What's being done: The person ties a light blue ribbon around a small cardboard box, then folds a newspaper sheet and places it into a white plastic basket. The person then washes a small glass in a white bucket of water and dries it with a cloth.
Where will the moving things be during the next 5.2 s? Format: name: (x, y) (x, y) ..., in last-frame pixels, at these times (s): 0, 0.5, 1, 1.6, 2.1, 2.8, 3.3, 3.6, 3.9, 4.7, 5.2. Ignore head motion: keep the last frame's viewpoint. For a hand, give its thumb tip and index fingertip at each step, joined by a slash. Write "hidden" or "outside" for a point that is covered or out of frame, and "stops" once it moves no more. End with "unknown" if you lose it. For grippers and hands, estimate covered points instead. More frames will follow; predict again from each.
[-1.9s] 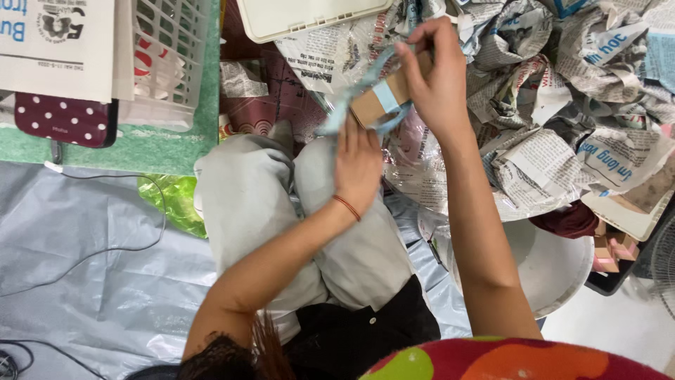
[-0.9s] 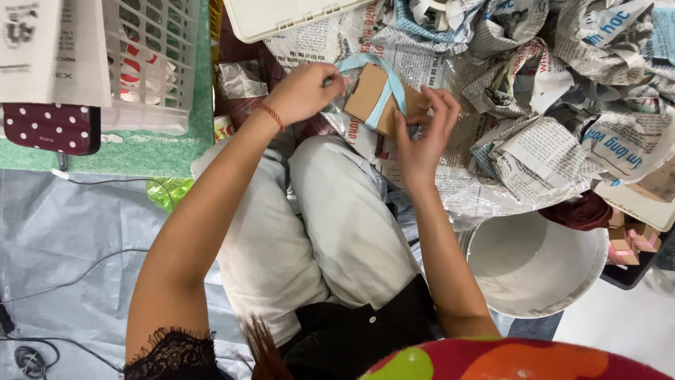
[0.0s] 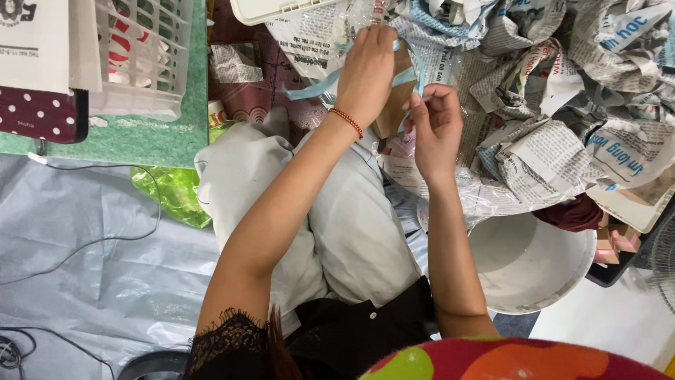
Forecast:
small brown cardboard box: (394, 97) (417, 108) stops
light blue ribbon: (405, 72) (415, 55) (410, 69) (437, 98) (442, 102) (442, 91) (434, 107) (433, 97) (437, 94) (424, 104) (433, 104)
left hand: (387, 59)/(390, 37) (405, 77)/(405, 57) (420, 105)/(413, 103) (419, 91)/(445, 90) (424, 113)/(450, 55) (433, 100)/(423, 84) (431, 113)/(430, 96) (436, 109)/(428, 78) (441, 79)/(430, 80) (445, 81)/(439, 85) (439, 82)/(435, 84)
right hand: (415, 98)/(421, 96) (429, 74)/(430, 68) (433, 67)/(436, 63) (415, 90)/(423, 84) (434, 75)/(429, 79) (446, 79)/(436, 74) (484, 132)/(464, 134) (498, 139)/(474, 136) (506, 140)/(493, 122) (435, 117)/(421, 105) (418, 111)/(451, 99)

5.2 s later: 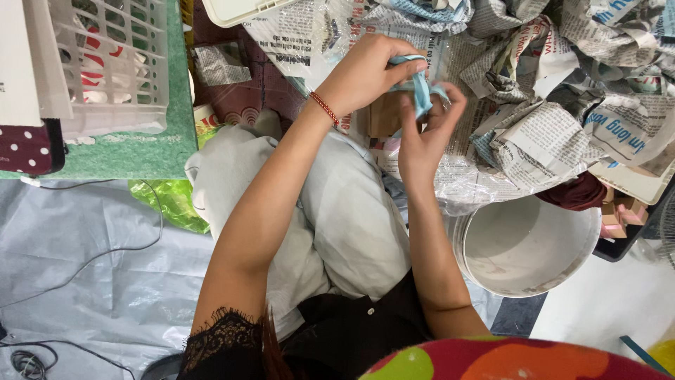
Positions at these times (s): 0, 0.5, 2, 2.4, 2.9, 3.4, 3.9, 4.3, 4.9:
small brown cardboard box: (394, 101) (394, 101) (387, 93) (385, 91) (390, 92) (402, 102) (404, 106) (398, 94) (396, 90)
light blue ribbon: (419, 91) (406, 87) (383, 92) (382, 88) (387, 89) (402, 99) (416, 94) (396, 92) (389, 91)
left hand: (422, 67)/(419, 69) (408, 54)/(400, 54) (361, 71)/(355, 51) (368, 67)/(358, 54) (380, 47)/(377, 57) (405, 50)/(401, 54) (405, 67)/(425, 57) (389, 56)/(407, 48) (373, 85)/(386, 73)
right hand: (404, 100)/(437, 84) (443, 119)/(450, 96) (412, 114)/(418, 102) (409, 107)/(418, 98) (410, 107)/(417, 99) (413, 102)/(421, 95) (449, 74)/(443, 62) (386, 117)/(410, 99) (411, 107)/(415, 101)

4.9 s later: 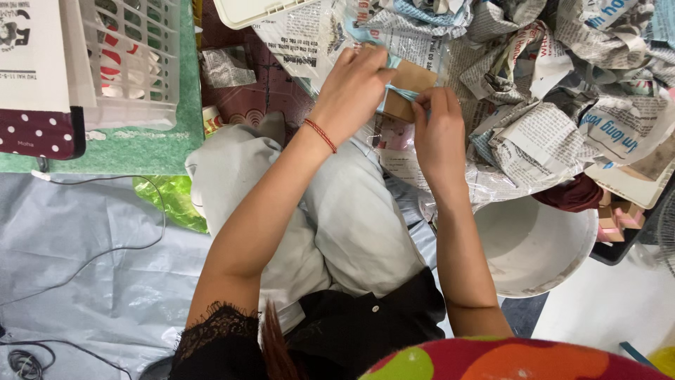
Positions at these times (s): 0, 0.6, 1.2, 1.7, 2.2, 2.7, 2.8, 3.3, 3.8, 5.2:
small brown cardboard box: (402, 90) (405, 107) (398, 110) (412, 112) (407, 118) stops
light blue ribbon: (394, 91) (396, 107) (391, 109) (395, 108) (415, 107) (415, 110) (416, 110) (412, 112) (418, 101) (411, 86)
left hand: (379, 85)/(392, 72) (381, 96)/(379, 95) (379, 116)/(380, 106) (418, 78)/(415, 95) (427, 80)/(433, 81) (432, 85)/(438, 81) (428, 87)/(437, 83) (419, 103)/(420, 101) (422, 92)/(404, 103) (421, 86)/(415, 96)
right hand: (416, 106)/(420, 100) (424, 122)/(428, 117) (422, 115)/(425, 110) (423, 110)/(428, 106) (413, 123)/(421, 122) (444, 101)/(428, 111) (443, 94)/(428, 104) (425, 84)/(434, 87) (434, 101)/(433, 87) (410, 104)/(415, 98)

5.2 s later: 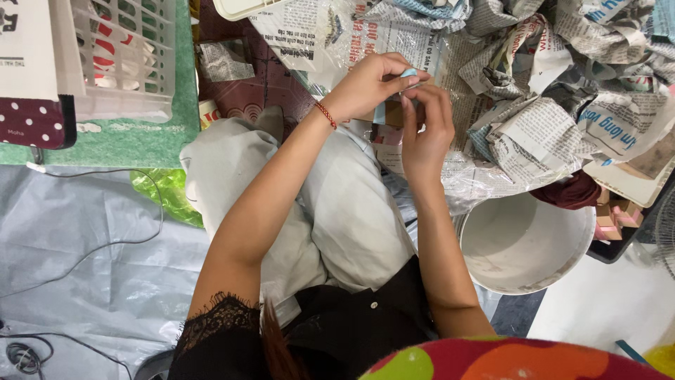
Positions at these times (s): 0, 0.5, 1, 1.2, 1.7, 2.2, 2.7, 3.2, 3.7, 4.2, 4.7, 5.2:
small brown cardboard box: (393, 109) (393, 109) (393, 109) (393, 109) (393, 109) (393, 109) (393, 109) (400, 102) (405, 106) outside outside outside
light blue ribbon: (407, 82) (413, 82) (410, 86) (406, 85) (404, 95) (394, 94) (392, 103) (397, 106) (374, 104) outside outside outside
left hand: (417, 81)/(411, 93) (417, 81)/(427, 71) (411, 93)/(422, 81) (407, 93)/(415, 82) (399, 94)/(410, 84) (374, 96)/(374, 90) (367, 107)/(366, 97) (371, 133)/(401, 75) (364, 130)/(415, 72) outside outside outside
right hand: (406, 100)/(411, 94) (407, 88)/(433, 84) (407, 83)/(417, 68) (405, 87)/(415, 74) (417, 86)/(429, 74) (442, 90)/(449, 98) (441, 99)/(442, 102) (389, 129)/(429, 92) (385, 144)/(437, 87) (591, 39)/outside outside outside

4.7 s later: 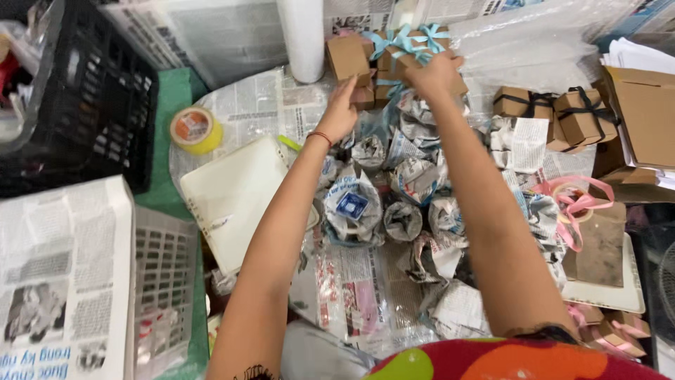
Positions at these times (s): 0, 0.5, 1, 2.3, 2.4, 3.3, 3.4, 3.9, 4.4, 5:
small brown cardboard box: (409, 53) (349, 50) stops
light blue ribbon: (399, 42) (350, 45) stops
left hand: (350, 105)/(356, 72) (402, 106)/(430, 67) (451, 299)/(504, 281) outside outside outside outside/(164, 377) (254, 332)/(238, 303) (260, 343)/(240, 318) (284, 348)/(283, 316)
right hand: (404, 67)/(445, 51) (412, 96)/(419, 65) (454, 293)/(499, 259) outside outside (180, 370)/(176, 334) (206, 355)/(205, 320) (272, 328)/(278, 303) (251, 354)/(251, 326) (285, 350)/(286, 328)

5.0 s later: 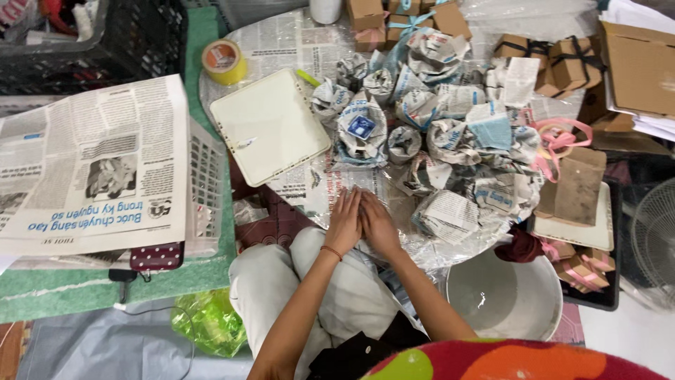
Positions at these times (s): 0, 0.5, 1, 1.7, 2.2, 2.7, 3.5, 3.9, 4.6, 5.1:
left hand: (357, 217)/(357, 190) (355, 214)/(358, 190) (346, 209)/(349, 193) (287, 139)/(281, 113) (294, 136)/(287, 113) (317, 145)/(289, 115) (298, 135)/(278, 105) (323, 158)/(315, 129) (446, 225)/(478, 207) (458, 263)/(487, 243)
right hand: (362, 213)/(361, 197) (362, 213)/(361, 197) (359, 216)/(357, 204) (299, 114)/(291, 91) (316, 129)/(298, 95) (316, 136)/(301, 98) (349, 93)/(348, 71) (386, 146)/(382, 119) (469, 246)/(480, 217) (463, 264)/(477, 236)

